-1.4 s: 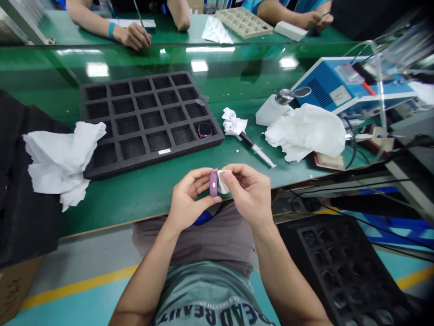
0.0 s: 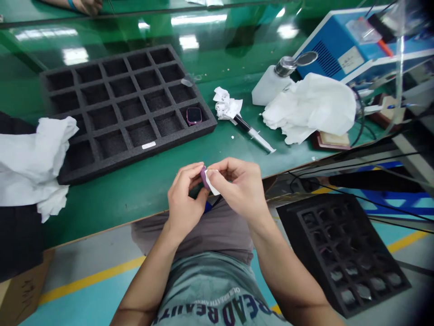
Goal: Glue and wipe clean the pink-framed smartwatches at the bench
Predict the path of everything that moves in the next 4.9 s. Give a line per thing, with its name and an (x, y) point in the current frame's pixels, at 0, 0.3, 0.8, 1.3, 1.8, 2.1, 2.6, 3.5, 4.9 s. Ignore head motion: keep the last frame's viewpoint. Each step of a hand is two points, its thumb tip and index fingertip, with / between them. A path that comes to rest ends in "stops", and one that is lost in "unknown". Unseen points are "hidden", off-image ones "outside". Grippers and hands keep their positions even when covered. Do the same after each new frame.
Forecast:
pink-framed smartwatch: (205, 177) (206, 179) (205, 177) (205, 179) (208, 177) (206, 175) (206, 177) (204, 176) (253, 139)
small folded white wipe: (212, 184) (216, 186) (225, 179) (208, 171) (217, 172) (218, 185) (220, 167) (224, 173) (304, 165)
left hand: (209, 186)/(207, 169) (206, 187)/(211, 172) (218, 187)/(203, 167) (219, 188)/(206, 166) (220, 193)/(206, 165) (216, 188)/(208, 164) (217, 190)/(209, 163) (214, 187)/(208, 166) (268, 151)/(242, 127)
right hand: (209, 175)/(208, 179) (211, 178)/(210, 180) (223, 169)/(221, 170) (206, 163)/(205, 166) (211, 161)/(213, 165) (215, 172)/(215, 176) (219, 161)/(217, 163) (220, 164)/(220, 167) (300, 150)/(293, 157)

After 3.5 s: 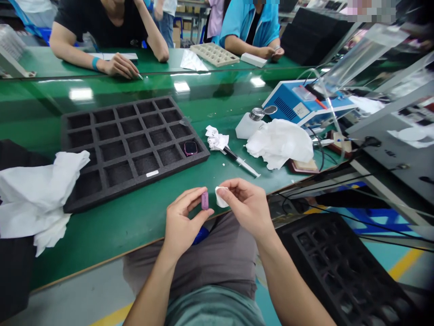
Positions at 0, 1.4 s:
pink-framed smartwatch: (205, 200) (243, 168)
small folded white wipe: (222, 197) (286, 188)
left hand: (214, 210)/(208, 190) (256, 177)/(233, 158)
right hand: (218, 189)/(218, 191) (280, 176)/(277, 182)

